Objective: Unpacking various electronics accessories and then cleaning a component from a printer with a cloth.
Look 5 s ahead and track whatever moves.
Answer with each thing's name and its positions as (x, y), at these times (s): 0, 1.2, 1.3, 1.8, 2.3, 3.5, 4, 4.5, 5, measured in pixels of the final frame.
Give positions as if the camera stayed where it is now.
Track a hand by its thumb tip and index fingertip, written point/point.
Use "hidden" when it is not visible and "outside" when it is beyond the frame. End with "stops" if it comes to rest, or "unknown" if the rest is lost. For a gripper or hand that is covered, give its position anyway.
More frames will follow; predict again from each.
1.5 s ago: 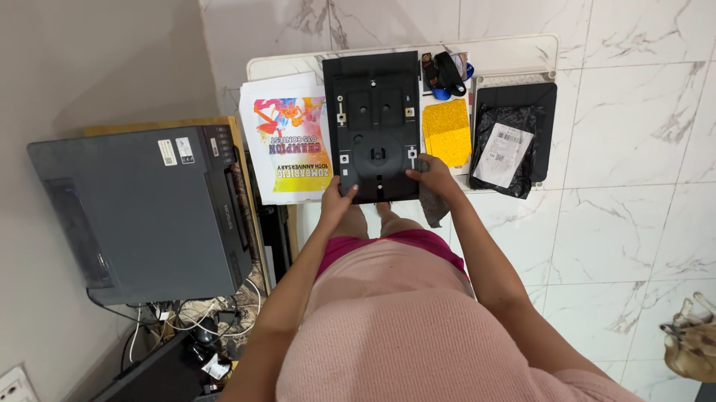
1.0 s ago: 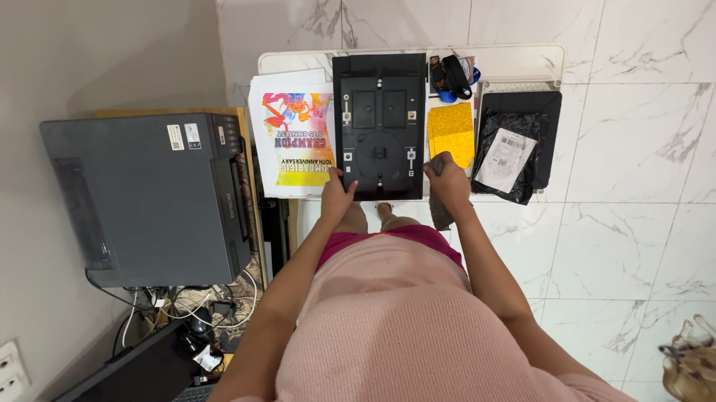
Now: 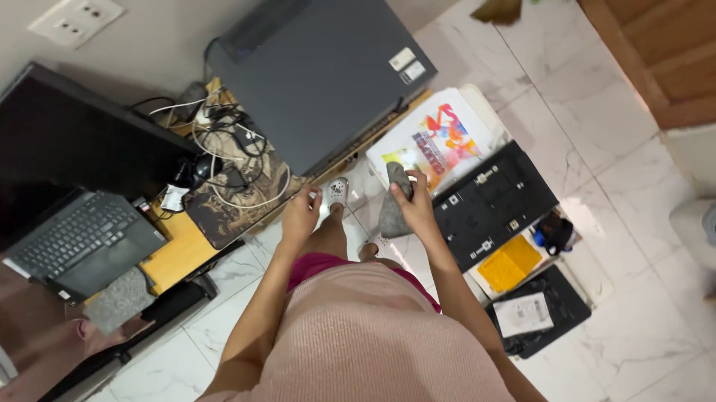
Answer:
gray cleaning cloth: (395, 203) outside (272, 51) outside (283, 23) outside (285, 9) outside outside
left hand: (321, 194)/(318, 192) (259, 103)/(240, 95) (261, 104)/(243, 96) (320, 161)/(331, 139) (307, 161)/(323, 139) (269, 89)/(255, 76) (263, 85)/(250, 75) (271, 96)/(267, 75) (309, 64)/(302, 46)
right hand: (393, 184)/(407, 172) (274, 10)/outside (246, 80)/(229, 56) (307, 2)/outside (254, 50)/(249, 27) (260, 37)/(249, 8) (253, 39)/(246, 7) (330, 5)/outside outside

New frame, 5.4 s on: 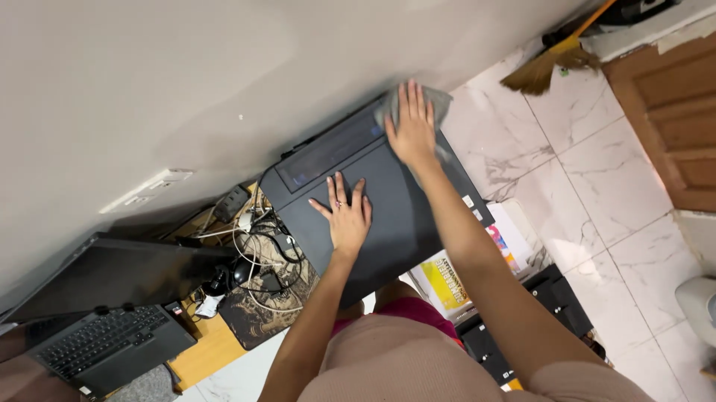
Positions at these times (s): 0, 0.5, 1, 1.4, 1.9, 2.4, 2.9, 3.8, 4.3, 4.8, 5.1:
gray cleaning cloth: (423, 114) (444, 207) (452, 198) (389, 236) (292, 212) (387, 246) (313, 220) (267, 198) (363, 144) (314, 175) (330, 192)
printer paper feed cover flap: (333, 152) (333, 152) (333, 152) (333, 152) (333, 152) (333, 152) (333, 152) (333, 152) (333, 152) (325, 156) (304, 174)
left hand: (366, 198)/(361, 180) (366, 197)/(360, 179) (359, 196)/(353, 178) (320, 250)/(310, 235) (279, 289)/(269, 275) (293, 259)/(284, 246) (308, 253)/(300, 248) (308, 252)/(291, 242) (305, 256)/(289, 243) (305, 256)/(289, 243) (299, 248)/(272, 234)
right hand: (386, 116)/(404, 84) (414, 216)/(434, 188) (446, 179)/(472, 157) (368, 259)/(372, 224) (281, 242)/(262, 217) (385, 276)/(369, 249) (311, 241)/(296, 214) (246, 199)/(249, 188) (359, 116)/(364, 98) (303, 154)/(302, 141) (329, 181)/(318, 167)

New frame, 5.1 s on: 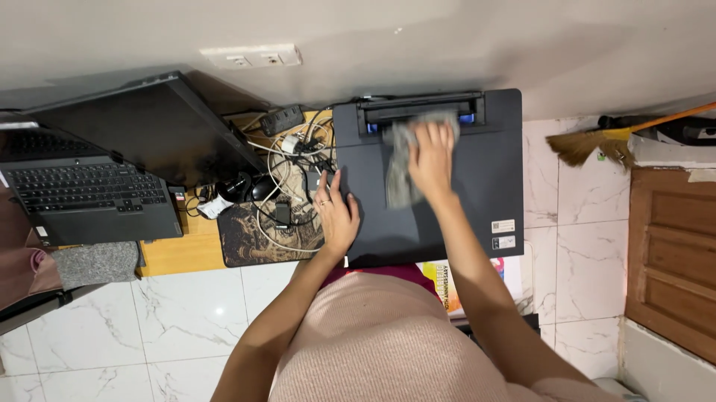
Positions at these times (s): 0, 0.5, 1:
gray cleaning cloth: (409, 156) (451, 152) (400, 163)
printer paper feed cover flap: (416, 125) (439, 119) (439, 119)
left hand: (348, 194)/(333, 169) (370, 153)/(366, 140) (362, 153)/(360, 142)
right hand: (413, 145)/(412, 127) (457, 129)/(469, 127) (394, 156)/(397, 147)

